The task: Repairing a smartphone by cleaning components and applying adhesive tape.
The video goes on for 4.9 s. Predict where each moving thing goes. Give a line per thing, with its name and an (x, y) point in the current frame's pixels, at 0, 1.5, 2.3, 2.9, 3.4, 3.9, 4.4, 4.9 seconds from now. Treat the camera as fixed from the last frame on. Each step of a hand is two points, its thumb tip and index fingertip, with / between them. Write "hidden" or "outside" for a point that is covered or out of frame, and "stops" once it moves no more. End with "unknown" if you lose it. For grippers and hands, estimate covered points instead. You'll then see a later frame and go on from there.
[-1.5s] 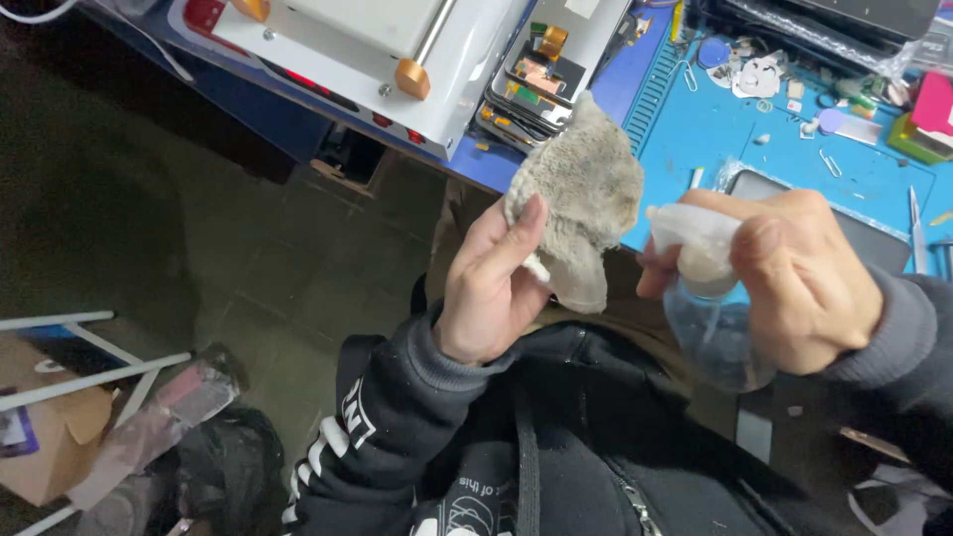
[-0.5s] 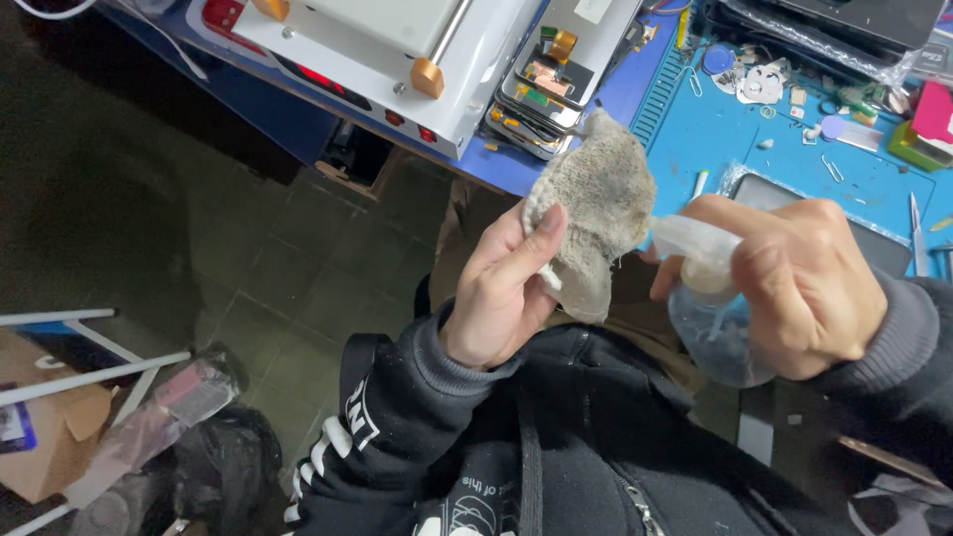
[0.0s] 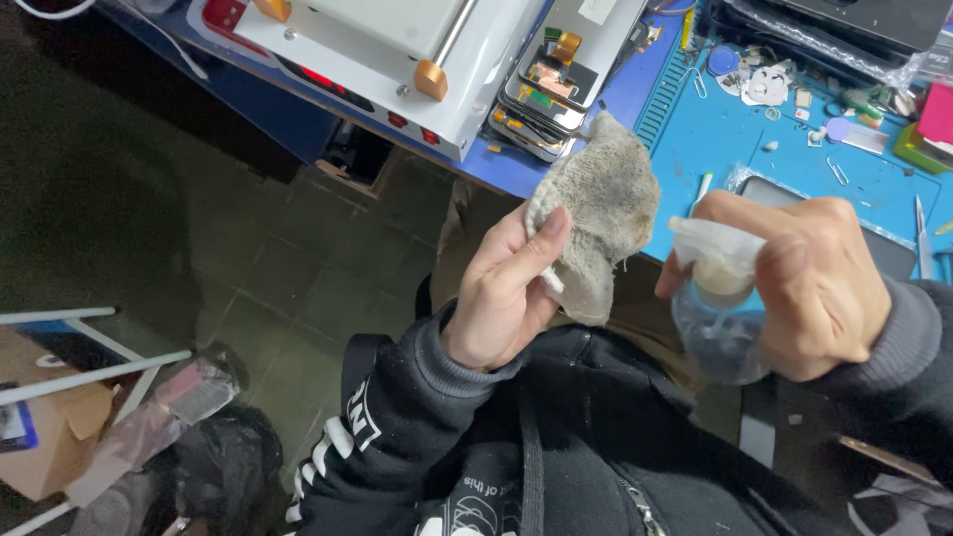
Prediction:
dirty gray cloth: (599, 211) (636, 220) (835, 336) (886, 378) (806, 295) (783, 299) (781, 295) (801, 307)
left hand: (555, 215)/(604, 188) (598, 201)/(637, 181) (877, 263)/(880, 253) (831, 436)/(875, 403) (758, 301)/(851, 187) (757, 293)/(848, 159) (768, 299)/(861, 162) (780, 396)/(820, 363)
right hand: (775, 235)/(673, 260) outside (866, 345)/(838, 355) (928, 408)/(915, 389) (815, 334)/(796, 283) (800, 334)/(771, 284) (812, 342)/(776, 288) (861, 364)/(813, 297)

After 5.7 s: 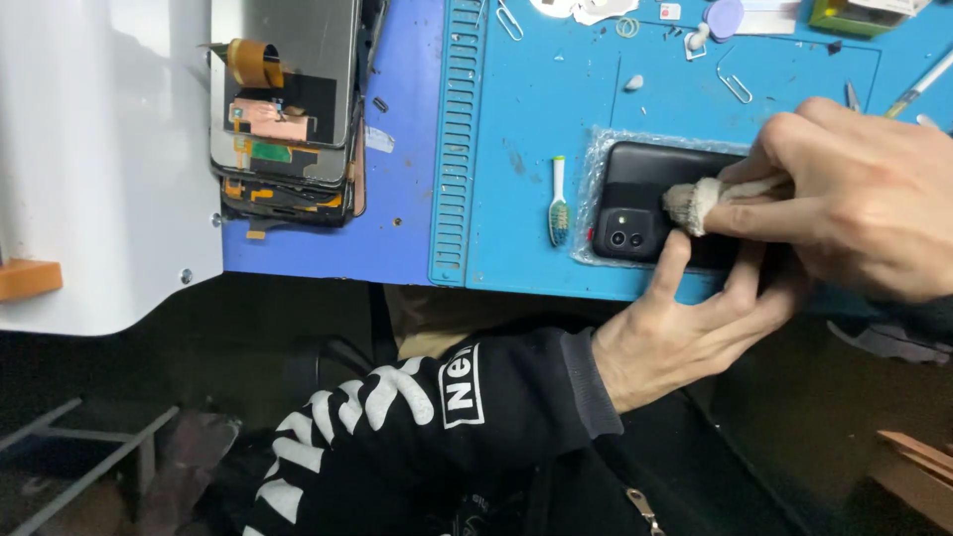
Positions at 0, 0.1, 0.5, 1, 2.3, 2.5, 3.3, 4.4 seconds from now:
dirty gray cloth: (703, 203) (640, 195) (673, 199) (628, 182) (670, 148) (793, 171) (849, 199) (689, 217)
left hand: (744, 329)/(786, 283) (739, 332)/(779, 289) (746, 334)/(782, 295) (747, 329)/(779, 292) (755, 332)/(780, 297) (761, 314)/(799, 270) (761, 311)/(791, 274) (629, 310)/(759, 85)
right hand: (771, 229)/(671, 202) (751, 224)/(654, 194) (749, 233)/(671, 197) (730, 234)/(651, 184) (754, 191)/(690, 154) (825, 216)/(758, 173) (850, 248)/(798, 201) (706, 283)/(688, 237)

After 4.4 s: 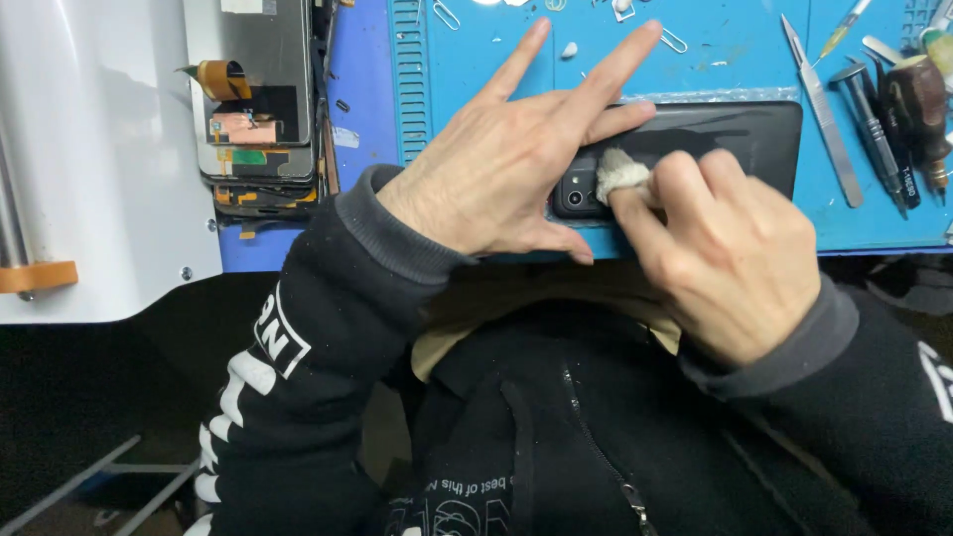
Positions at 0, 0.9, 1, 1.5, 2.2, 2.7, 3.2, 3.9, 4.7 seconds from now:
dirty gray cloth: (622, 176) (595, 219) (589, 220) (588, 216) (654, 225) (621, 221) (727, 233) (594, 216) (606, 212)
left hand: (585, 273)/(647, 41) (572, 275)/(653, 97) (570, 274)/(652, 97) (567, 269)/(654, 94) (569, 275)/(661, 95) (567, 275)/(658, 92) (576, 278)/(687, 117) (752, 215)/(714, 171) (667, 250)/(657, 215)
right hand: (649, 236)/(624, 195) (640, 243)/(608, 229) (637, 251)/(605, 231) (646, 253)/(609, 226) (674, 241)/(638, 223) (672, 252)/(623, 232) (761, 281)/(721, 243) (603, 252)/(613, 223) (620, 258)/(607, 215)

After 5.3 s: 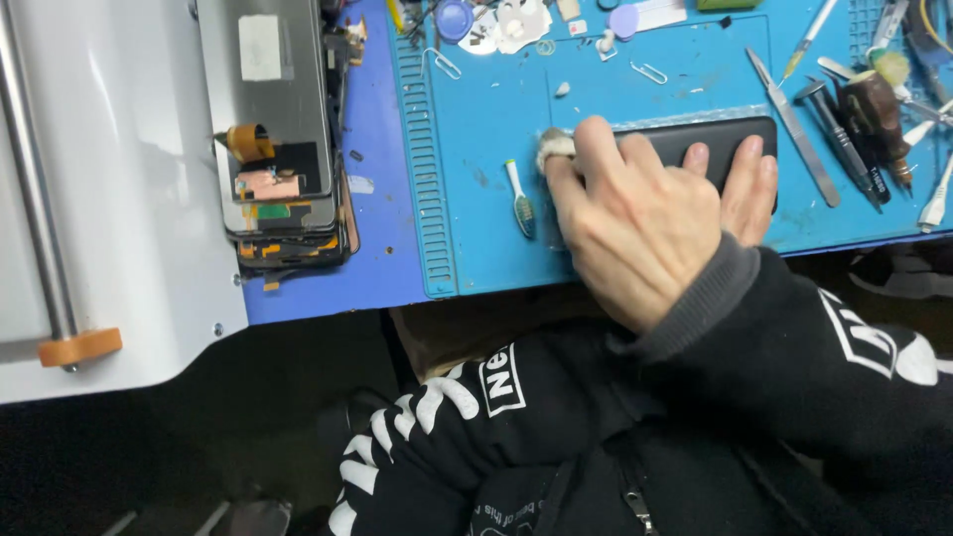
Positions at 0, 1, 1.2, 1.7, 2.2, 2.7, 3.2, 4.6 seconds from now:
dirty gray cloth: (557, 147) (716, 123) (701, 127) (604, 157) (756, 142) (776, 156) (779, 159) (782, 211)
left hand: (710, 340)/(713, 295) (696, 284)/(732, 227) (698, 274)/(732, 221) (696, 289)/(712, 254) (704, 266)/(751, 206) (629, 231)/(616, 83) (608, 244)/(622, 125) (634, 250)/(654, 127)
right hand: (594, 219)/(590, 184) (761, 174)/(698, 120) (730, 181)/(675, 130) (670, 192)/(623, 158) (826, 186)/(752, 145) (834, 215)/(776, 161) (780, 214)/(745, 164) (809, 237)/(782, 201)

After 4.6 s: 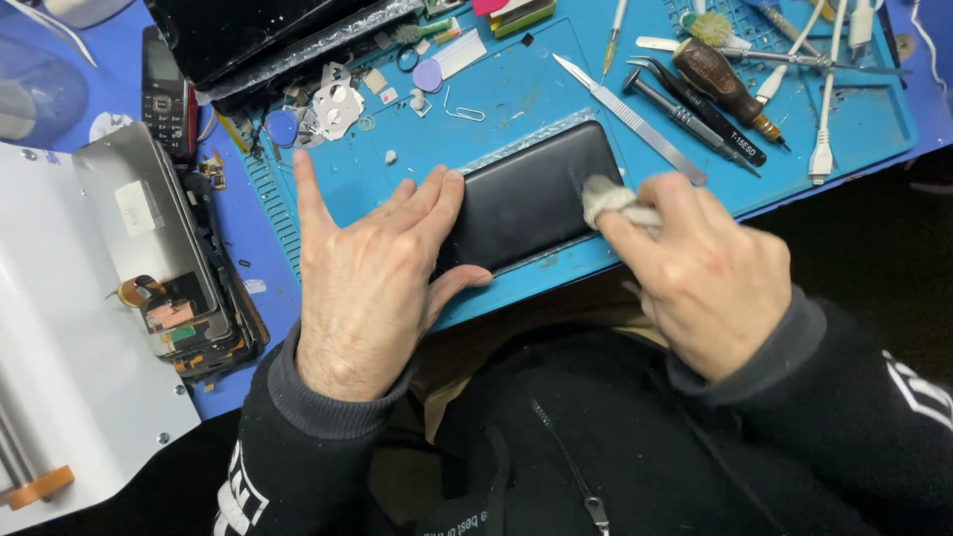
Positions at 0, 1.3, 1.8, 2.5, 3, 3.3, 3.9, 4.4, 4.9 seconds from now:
dirty gray cloth: (614, 203) (511, 265) (590, 233) (657, 214) (695, 184) (669, 134) (673, 169) (813, 160) outside
left hand: (486, 277)/(456, 169) (485, 276)/(446, 171) (492, 293)/(448, 177) (496, 286)/(466, 167) (588, 232)/(531, 108) (594, 229)/(539, 105) (593, 230)/(535, 100) (596, 234)/(537, 112) (561, 222)/(499, 107)
right hand: (649, 220)/(608, 194) (567, 282)/(538, 252) (616, 263)/(572, 230) (689, 243)/(644, 218) (681, 234)/(677, 196) (652, 196)/(640, 158) (666, 217)/(641, 174) (785, 218)/(787, 170) outside

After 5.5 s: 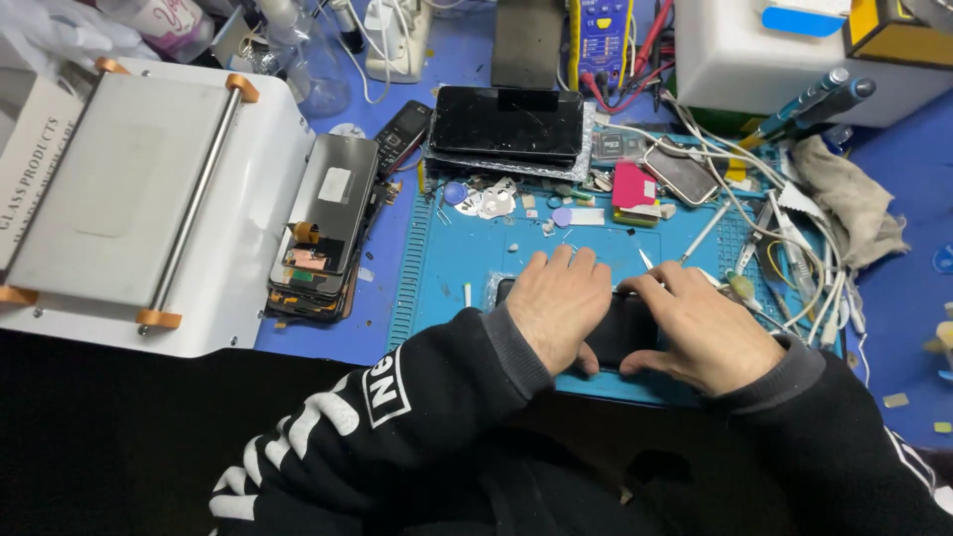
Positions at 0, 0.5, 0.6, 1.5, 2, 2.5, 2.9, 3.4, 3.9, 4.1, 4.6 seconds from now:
black smartphone: (596, 325) (597, 334) (597, 334) (603, 352) (586, 371) (517, 384) (597, 388) (616, 350) (640, 370) (628, 398) (608, 398)
clear bubble wrap sleeve: (573, 313) (586, 318) (588, 315) (586, 314) (598, 320) (615, 288) (602, 287) stops
left hand: (587, 372)/(588, 290) (583, 376)/(601, 291) (584, 367)/(604, 295) (627, 347)/(626, 335) (623, 406)/(607, 404) (509, 413)/(521, 412) (561, 420)/(583, 423) (571, 363)/(580, 388) (608, 367)/(600, 389) (564, 295)/(585, 305) (556, 269)/(559, 285)
right hand: (621, 367)/(618, 280) (649, 303)/(645, 276) (659, 296)/(651, 285) (659, 305)/(649, 314) (644, 325)/(631, 304) (659, 305)/(668, 261) (622, 385)/(599, 361) (653, 360)/(645, 333) (673, 379)/(665, 345) (660, 392)/(650, 359) (636, 406)/(622, 376)

